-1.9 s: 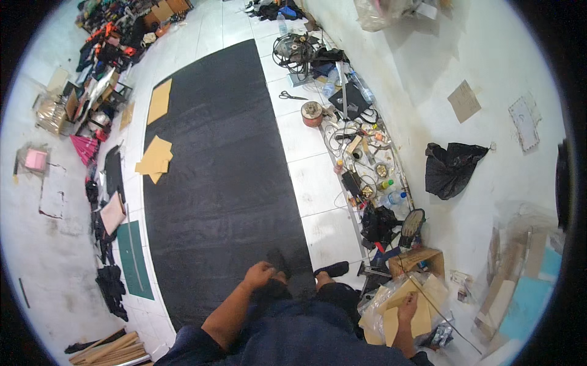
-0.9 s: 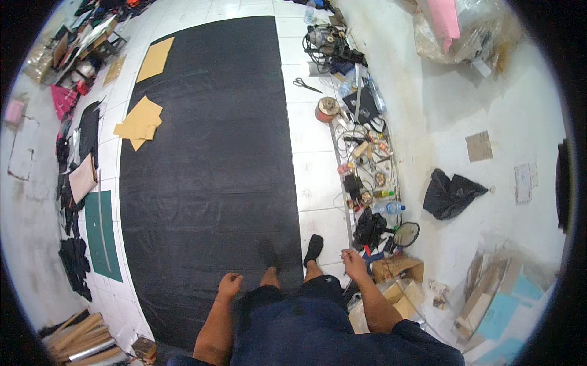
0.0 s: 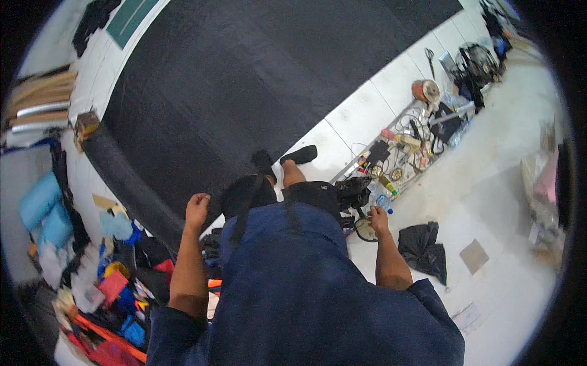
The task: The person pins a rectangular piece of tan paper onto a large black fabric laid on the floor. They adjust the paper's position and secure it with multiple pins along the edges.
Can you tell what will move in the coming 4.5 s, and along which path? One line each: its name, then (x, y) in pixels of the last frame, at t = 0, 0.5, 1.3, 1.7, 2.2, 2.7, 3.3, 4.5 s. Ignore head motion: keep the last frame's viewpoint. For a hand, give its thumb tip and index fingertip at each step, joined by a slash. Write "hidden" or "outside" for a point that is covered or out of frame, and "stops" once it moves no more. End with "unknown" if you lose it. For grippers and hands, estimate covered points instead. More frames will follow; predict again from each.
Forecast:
left hand: (208, 196)/(206, 195) (217, 216)/(217, 214) (259, 209)/(255, 206) (283, 219)/(273, 213) (285, 222)/(277, 217) (283, 222)/(275, 216) (281, 223)/(273, 216) (246, 189)/(248, 180)
right hand: (370, 206)/(369, 208) (373, 191)/(373, 192) (329, 161)/(331, 160) (326, 127)/(326, 125) (329, 117)/(328, 115) (328, 119)/(327, 115) (333, 115)/(333, 112) (324, 266)/(324, 268)

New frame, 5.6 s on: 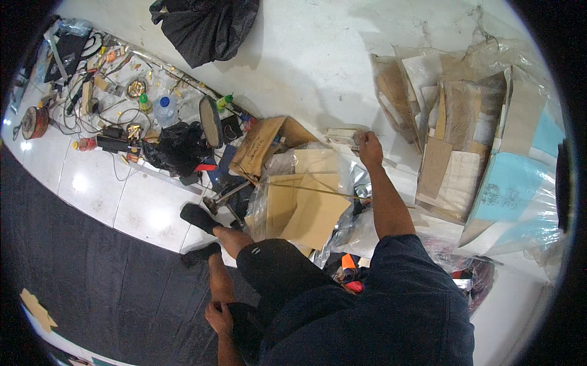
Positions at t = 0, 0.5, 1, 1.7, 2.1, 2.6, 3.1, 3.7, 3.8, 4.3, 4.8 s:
thin wooden stick: hidden hidden hidden (376, 129) (207, 257) (188, 292) (200, 283) (201, 245) (200, 245) (194, 249) (191, 252)
left hand: (223, 304)/(218, 303) (222, 300)/(218, 301) (220, 294)/(216, 293) (214, 286)/(211, 285) (203, 265)/(196, 254) (187, 295)/(186, 291) (199, 287)/(199, 282) (204, 251)/(207, 248) (203, 251)/(206, 247) (196, 253)/(199, 250) (193, 256)/(194, 252)
right hand: (358, 136)/(364, 133) (368, 131)/(373, 130) (360, 130)/(362, 132) (385, 129)/(386, 133) (209, 251)/(211, 247) (184, 290)/(194, 285) (192, 284)/(193, 279) (135, 241)/(134, 239) stops

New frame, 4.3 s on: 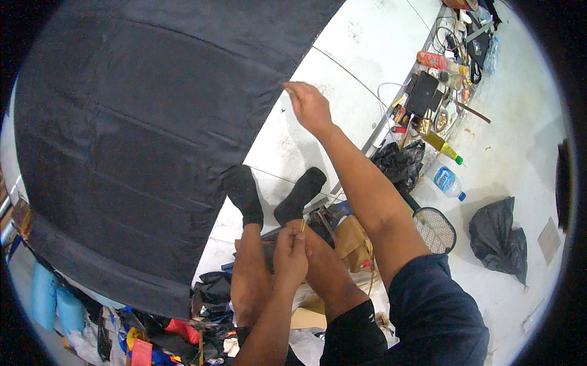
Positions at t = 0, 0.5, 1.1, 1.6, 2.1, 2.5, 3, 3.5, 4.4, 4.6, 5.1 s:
thin wooden stick: (303, 226) (300, 222) (280, 226) (276, 220) (265, 221) (271, 217) (277, 217) (276, 216) (289, 220) (286, 214) hidden
thin wooden stick: hidden hidden (315, 214) (310, 232) (301, 162) (282, 96) (292, 94) (293, 92) (304, 225) (308, 226) (305, 200)
left hand: (302, 233)/(300, 232) (297, 229)/(300, 227) (267, 220)/(274, 219) (273, 220)/(272, 216) (260, 219)/(257, 220) (274, 219)/(271, 218) (277, 217)/(277, 217) (277, 216)/(279, 217) (279, 213)/(282, 213) (290, 215)/(288, 215) (294, 219)/(289, 214)
right hand: (290, 91)/(286, 85) (288, 90)/(284, 85) (297, 228)/(301, 218) (293, 239)/(296, 231) (291, 170)/(295, 167) (285, 100)/(291, 99) (292, 100)/(297, 98) (295, 97)/(300, 95) (304, 227)/(298, 225) (300, 231)/(299, 228) (294, 211)/(295, 211)

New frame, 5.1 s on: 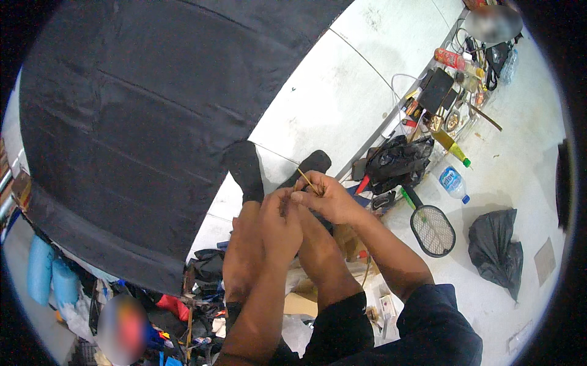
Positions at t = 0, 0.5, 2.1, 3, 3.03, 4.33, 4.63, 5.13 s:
thin wooden stick: hidden hidden hidden hidden hidden (264, 192) (268, 191) (253, 183)
thin wooden stick: (308, 181) hidden (282, 80) (279, 75) (274, 82) (317, 163) (302, 177) (276, 201)
left hand: (295, 199)/(290, 193) (279, 194)/(267, 190) (301, 198)/(295, 195) (303, 200)/(297, 196) (303, 200)/(298, 197) (261, 192)/(264, 196) (263, 191)/(268, 191) (251, 189)/(262, 181)
right hand: (295, 191)/(296, 192) (298, 134)/(298, 135) (296, 95)/(290, 83) (298, 85)/(292, 73) (298, 85)/(292, 75) (307, 179)/(300, 177) (287, 185)/(280, 177) (271, 197)/(258, 185)

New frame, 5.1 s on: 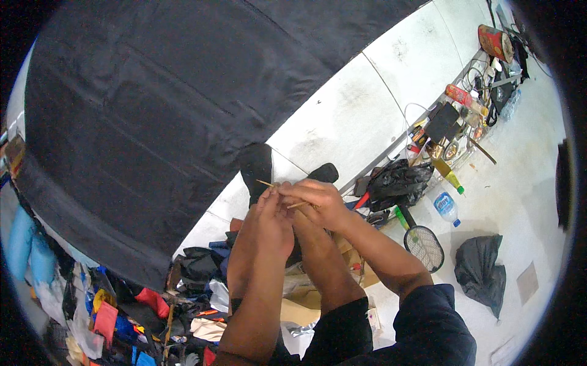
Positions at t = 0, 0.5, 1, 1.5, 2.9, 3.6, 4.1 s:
thin wooden stick: (296, 205) (289, 123) (285, 121) hidden hidden hidden hidden
left hand: (270, 191)/(280, 185) (297, 192)/(299, 192) (304, 194)/(305, 194) (288, 192)/(295, 193) (473, 349)/(456, 342) outside outside
right hand: (291, 201)/(281, 187) (296, 124)/(292, 114) (303, 120)/(296, 109) (310, 176)/(305, 165) (459, 365)/outside outside outside

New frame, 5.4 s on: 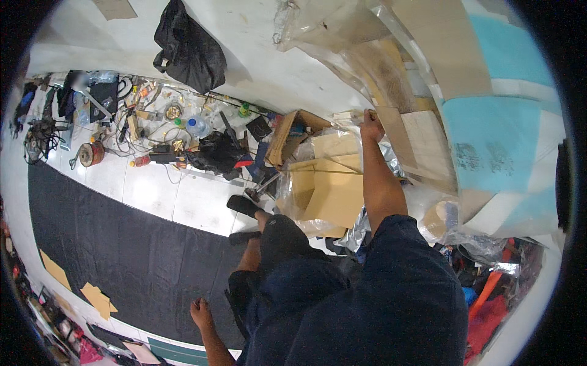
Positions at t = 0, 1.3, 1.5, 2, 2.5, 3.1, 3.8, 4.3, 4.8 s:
left hand: (202, 298)/(201, 298) (211, 306)/(208, 306) (214, 298)/(212, 297) (229, 338)/(230, 336) (259, 334)/(264, 332) (228, 330)/(235, 326) (104, 303)/(107, 303) (39, 276)/(43, 278) (28, 246)/(31, 249)
right hand: (363, 114)/(371, 112) (356, 116)/(364, 118) (366, 105)/(373, 103) (308, 124)/(309, 116) (187, 135)/(197, 126) (93, 143)/(100, 134) (58, 147)/(64, 140) (38, 162)/(41, 158) unknown

